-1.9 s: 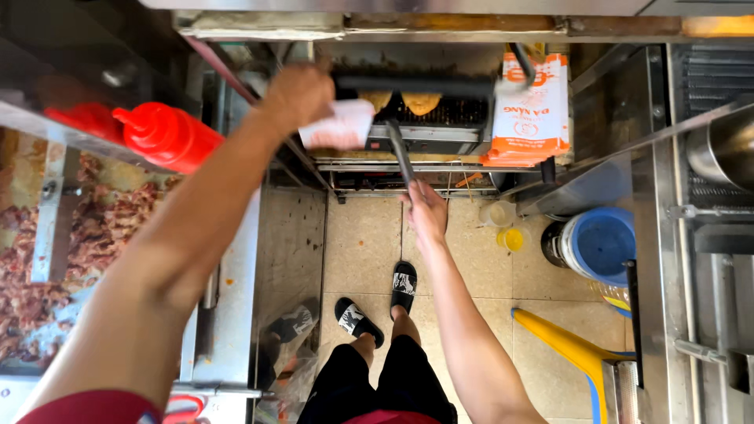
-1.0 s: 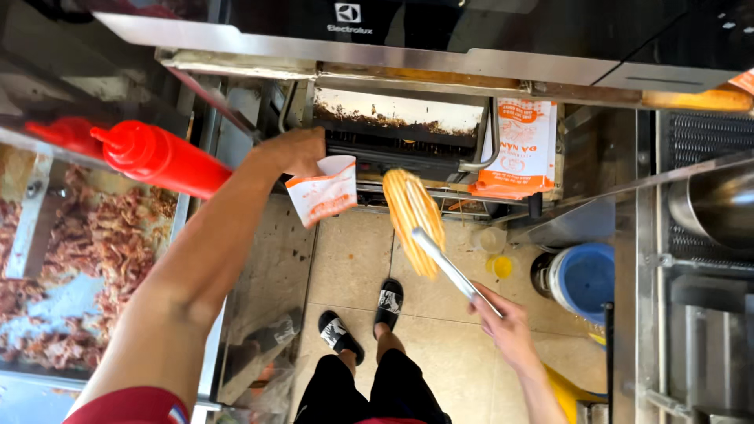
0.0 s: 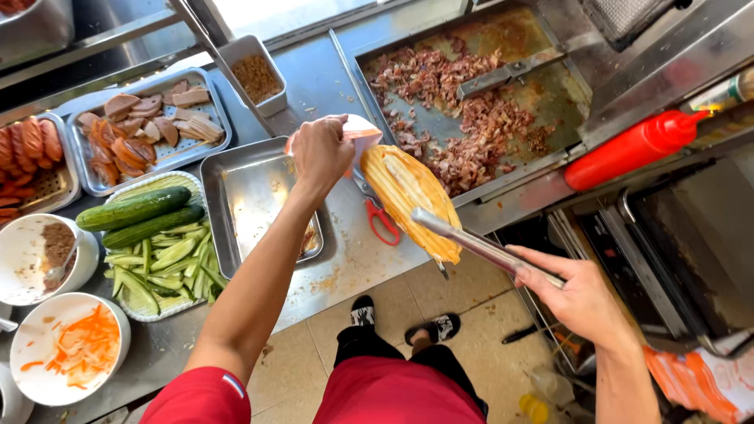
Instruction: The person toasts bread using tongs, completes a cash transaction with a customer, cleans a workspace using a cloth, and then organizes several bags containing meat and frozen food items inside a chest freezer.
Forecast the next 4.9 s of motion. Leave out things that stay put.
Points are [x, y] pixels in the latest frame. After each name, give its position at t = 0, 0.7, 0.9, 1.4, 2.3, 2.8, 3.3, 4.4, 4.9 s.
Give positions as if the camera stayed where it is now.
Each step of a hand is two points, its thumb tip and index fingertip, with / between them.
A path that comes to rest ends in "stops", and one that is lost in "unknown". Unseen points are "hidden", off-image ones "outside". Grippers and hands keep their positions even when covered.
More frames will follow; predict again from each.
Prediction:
metal tongs: [483, 247] [442, 246] [443, 242] [438, 237] [545, 224] outside outside [734, 319] [718, 318]
toasted baguette: [410, 203] [389, 204] [396, 203] [390, 187] hidden hidden hidden hidden hidden
white and orange paper bag: [348, 135] [325, 139] [331, 138] [326, 126] [342, 140] [359, 147] stops
white and orange paper bag: [713, 379] [713, 379] [713, 379] [713, 379] [713, 379] [713, 379] [713, 379] [603, 350] [582, 325]
left hand: [345, 137]/[342, 144] [361, 165]/[352, 160] [365, 167]/[356, 160] [358, 150]/[347, 143] [434, 181]/[419, 176] [710, 342]/[718, 338] [730, 406]/[742, 393] [715, 313]/[695, 313] [691, 303]/[679, 307]
right hand: [521, 272]/[512, 247] [476, 271]/[467, 253] [472, 270]/[466, 251] [464, 264]/[460, 248] [539, 277]/[550, 262] [745, 408]/outside [743, 420]/outside [718, 334]/[733, 330] [714, 336]/[726, 330]

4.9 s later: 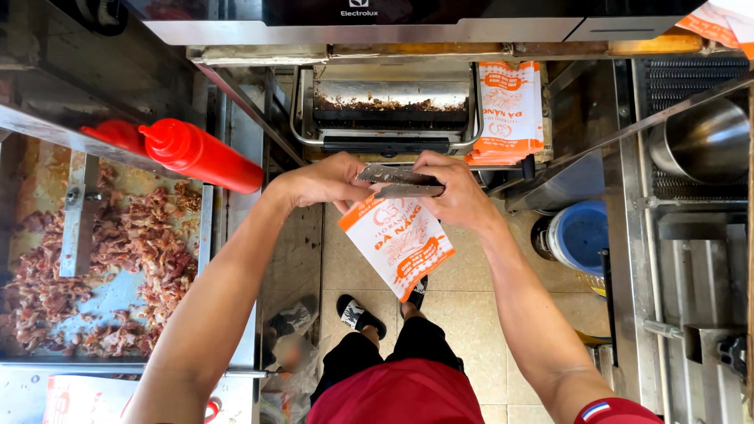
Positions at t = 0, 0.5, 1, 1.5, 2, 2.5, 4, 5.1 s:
metal tongs: [401, 181] [441, 195] [420, 147] [424, 148] [465, 234] [368, 208] [135, 295] [131, 291]
sandwich press lid: [389, 104] [387, 104] [388, 105] [389, 107] [391, 108] [391, 85] stops
toasted baguette: hidden hidden [407, 95] [411, 114] [417, 202] [284, 205] hidden [127, 418]
white and orange paper bag: [397, 239] [351, 171] [338, 142] [324, 108] [342, 187] [206, 243] [72, 415] [68, 415]
left hand: [375, 201]/[384, 197] [339, 171]/[333, 160] [318, 51]/[303, 37] [320, 80]/[308, 49] [343, 174]/[331, 160] [190, 291]/[193, 292] [118, 417]/[117, 418] [138, 352]/[105, 330]
right hand: [415, 195]/[412, 183] [435, 228]/[451, 223] [426, 167]/[424, 167] [433, 176]/[434, 168] [498, 255]/[486, 242] [412, 211]/[388, 204] [157, 313]/[150, 290] [341, 151]/[346, 155]

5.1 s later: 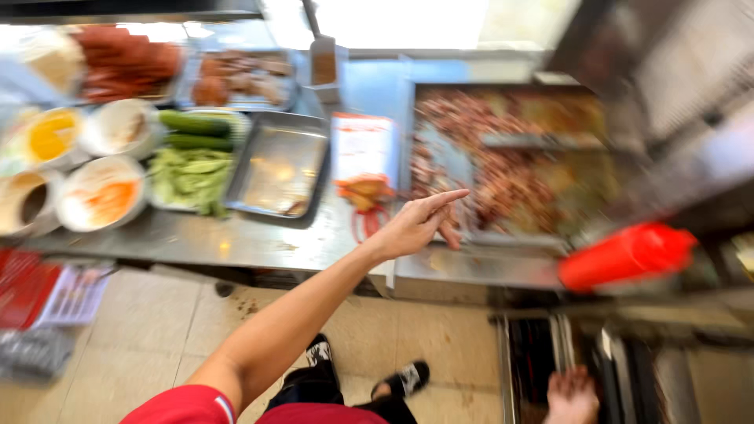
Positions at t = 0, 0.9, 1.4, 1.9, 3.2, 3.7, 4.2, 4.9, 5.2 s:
clear plastic carrier bag: hidden outside hidden hidden [254, 192] [287, 221] [275, 214] [164, 170] [50, 198]
clear plastic carrier bag: hidden hidden hidden hidden hidden hidden hidden [237, 151] [266, 84]
left hand: [446, 216]/[464, 191] outside outside outside [264, 209]/[282, 207] [267, 197]/[262, 183] [264, 188]/[268, 189] [89, 153]/[103, 152] [51, 158]/[72, 155]
right hand: [592, 367]/[588, 373] outside unknown

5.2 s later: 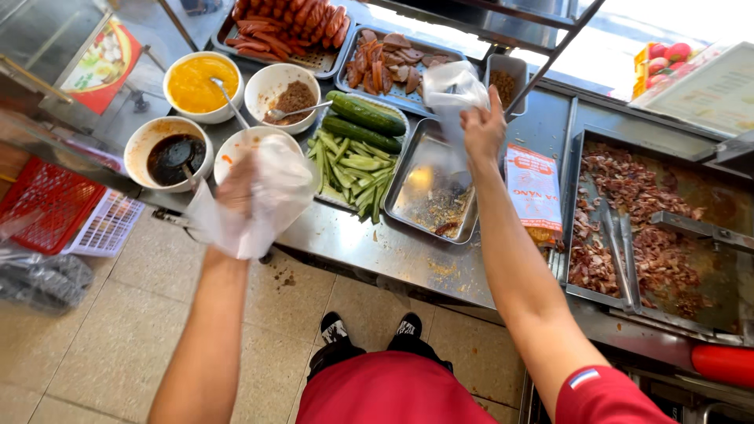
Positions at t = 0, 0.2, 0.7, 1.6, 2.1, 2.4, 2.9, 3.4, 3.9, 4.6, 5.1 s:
toasted baguette: [543, 236] [543, 236] [543, 236] [524, 235] [517, 235] [518, 238] [517, 258] hidden hidden hidden hidden
white and orange paper bag: [534, 188] [534, 188] [534, 188] [534, 188] [528, 190] [526, 192] [527, 194] [447, 181] [469, 180] [167, 403] outside
clear plastic carrier bag: [259, 198] [321, 193] [412, 197] [456, 174] [415, 188] [418, 175] [393, 174] [436, 186] [461, 182] [166, 375] outside
clear plastic carrier bag: [454, 100] [469, 103] [469, 103] [469, 103] [469, 103] [469, 103] [469, 103] [469, 103] [469, 103] [469, 103] hidden
left hand: [273, 155]/[285, 152] [335, 164]/[338, 164] [428, 180]/[419, 181] [399, 149]/[404, 134] [377, 141]/[380, 141] [381, 126]/[387, 128] [372, 156]/[374, 158] [433, 240]/[443, 225] [435, 145]/[438, 147] [77, 393]/[94, 278] outside
right hand: [471, 111]/[492, 92] [405, 137]/[411, 114] [438, 191]/[440, 185] [523, 158]/[536, 132] [528, 206]/[544, 212] [527, 206]/[542, 210] [539, 217]/[527, 212] [458, 184]/[441, 184] [468, 213]/[465, 180] [238, 344]/[226, 312] outside

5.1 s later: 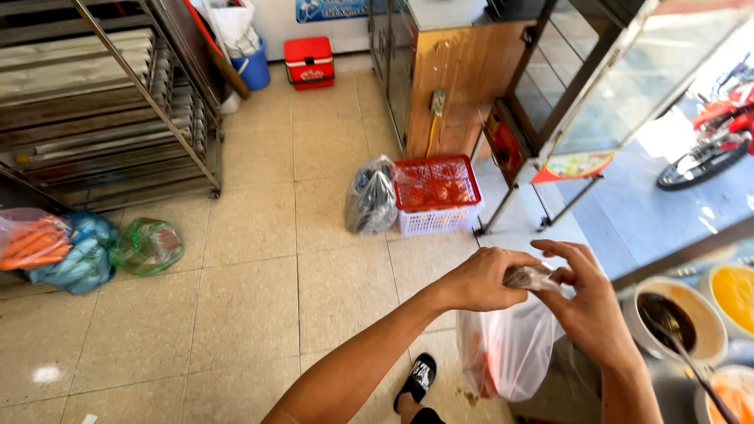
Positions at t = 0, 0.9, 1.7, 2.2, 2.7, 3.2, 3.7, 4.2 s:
white and orange paper bag: [489, 353] [533, 124] [633, 150] [638, 131] [638, 112] [639, 115] [654, 92] [642, 113]
clear plastic carrier bag: [507, 336] [544, 137] [645, 158] [647, 142] [646, 123] [649, 125] [669, 103] [652, 123]
left hand: [520, 295]/[539, 268] [478, 105]/[482, 111] [533, 75]/[541, 71] [525, 74]/[527, 88] [533, 94]/[535, 96] [524, 90]/[524, 89] [523, 82]/[527, 82] [517, 90]/[520, 93]
right hand: [535, 286]/[535, 244] [588, 113]/[585, 116] [693, 131]/[700, 141] [698, 115]/[706, 123] [696, 96]/[694, 104] [703, 95]/[696, 100] [727, 66]/[727, 71] [703, 91]/[702, 98]

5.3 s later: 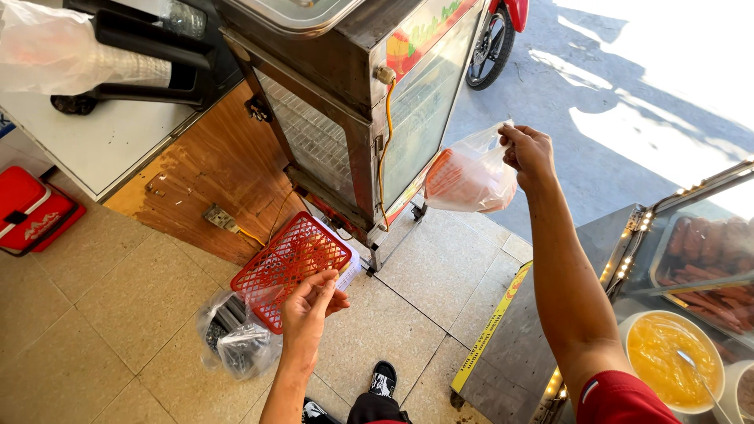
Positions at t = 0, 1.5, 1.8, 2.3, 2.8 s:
white and orange paper bag: [463, 183] [449, 185] [448, 186] [445, 212] [470, 175]
clear plastic carrier bag: [474, 172] [459, 174] [460, 177] [459, 202] [481, 168]
left hand: [331, 284]/[337, 274] [359, 169]/[341, 108] [380, 105]/[365, 34] [377, 109]/[366, 38] [372, 112]/[365, 40]
right hand: [506, 127]/[502, 131] [499, 128]/[494, 130] [502, 134]/[500, 134] [505, 154]/[503, 160] [548, 128]/[525, 132]

